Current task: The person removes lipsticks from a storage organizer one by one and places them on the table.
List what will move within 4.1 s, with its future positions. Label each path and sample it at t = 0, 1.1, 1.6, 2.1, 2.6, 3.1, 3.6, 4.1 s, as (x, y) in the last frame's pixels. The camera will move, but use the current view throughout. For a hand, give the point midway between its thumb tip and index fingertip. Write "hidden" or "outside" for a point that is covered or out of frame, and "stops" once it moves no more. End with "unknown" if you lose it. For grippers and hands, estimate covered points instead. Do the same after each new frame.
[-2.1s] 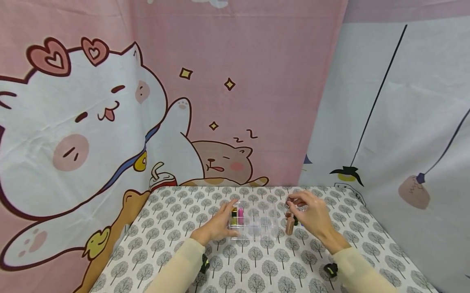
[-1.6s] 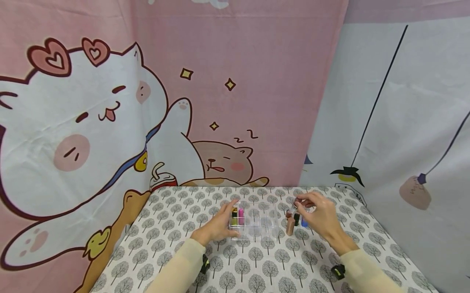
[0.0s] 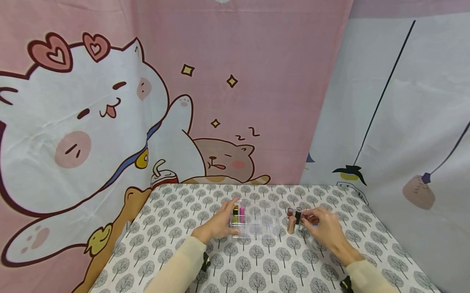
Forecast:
right hand: (309, 219) (309, 222) (309, 221) (303, 213) (284, 210) (265, 210) (254, 209) (248, 211)

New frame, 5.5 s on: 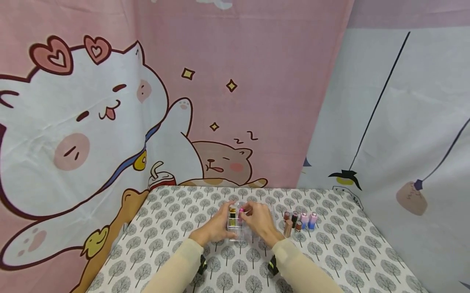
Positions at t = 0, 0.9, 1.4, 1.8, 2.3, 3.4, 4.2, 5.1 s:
bright pink lipstick: (240, 215) (242, 210) (245, 210) (251, 210) (261, 211) (281, 209) (299, 208) (309, 214)
right hand: (246, 213) (248, 209) (252, 207) (257, 207) (266, 208) (287, 205) (306, 204) (317, 210)

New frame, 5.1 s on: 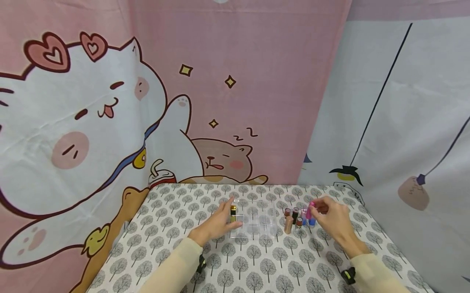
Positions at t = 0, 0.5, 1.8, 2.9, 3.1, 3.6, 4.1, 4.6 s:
bright pink lipstick: (310, 211) (310, 217) (307, 225) stops
right hand: (317, 206) (317, 214) (314, 223) (318, 213) (317, 210) (309, 204) (299, 203) (286, 203)

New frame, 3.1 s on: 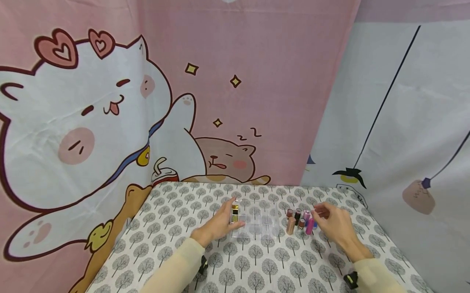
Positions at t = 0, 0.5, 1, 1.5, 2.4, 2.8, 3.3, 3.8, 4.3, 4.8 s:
right hand: (319, 211) (311, 205) (302, 204) (288, 203) (256, 206) (248, 208) (244, 209) (240, 211) stops

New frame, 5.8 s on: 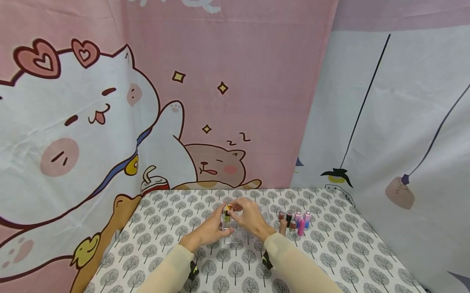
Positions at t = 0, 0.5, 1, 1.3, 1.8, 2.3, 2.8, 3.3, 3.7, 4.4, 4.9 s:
yellow and black lipstick: (228, 214) (230, 210) (235, 210) (238, 211) (242, 210) (248, 209) (256, 207) (266, 206) (275, 204) (286, 205) (296, 203)
right hand: (234, 210) (237, 207) (241, 206) (244, 207) (248, 207) (255, 206) (263, 204) (274, 203) (283, 201) (295, 201) (304, 201)

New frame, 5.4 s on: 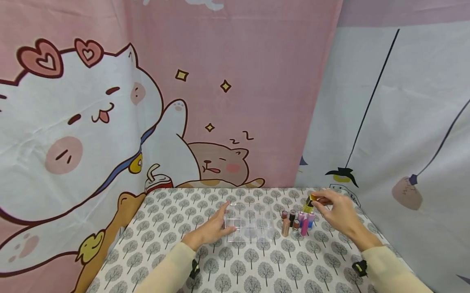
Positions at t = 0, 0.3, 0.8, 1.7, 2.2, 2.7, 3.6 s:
yellow and black lipstick: (309, 203) (315, 205) (319, 211) (317, 223) (316, 227) stops
right hand: (318, 201) (323, 202) (327, 208) (325, 221) (324, 225) (322, 225) (326, 224)

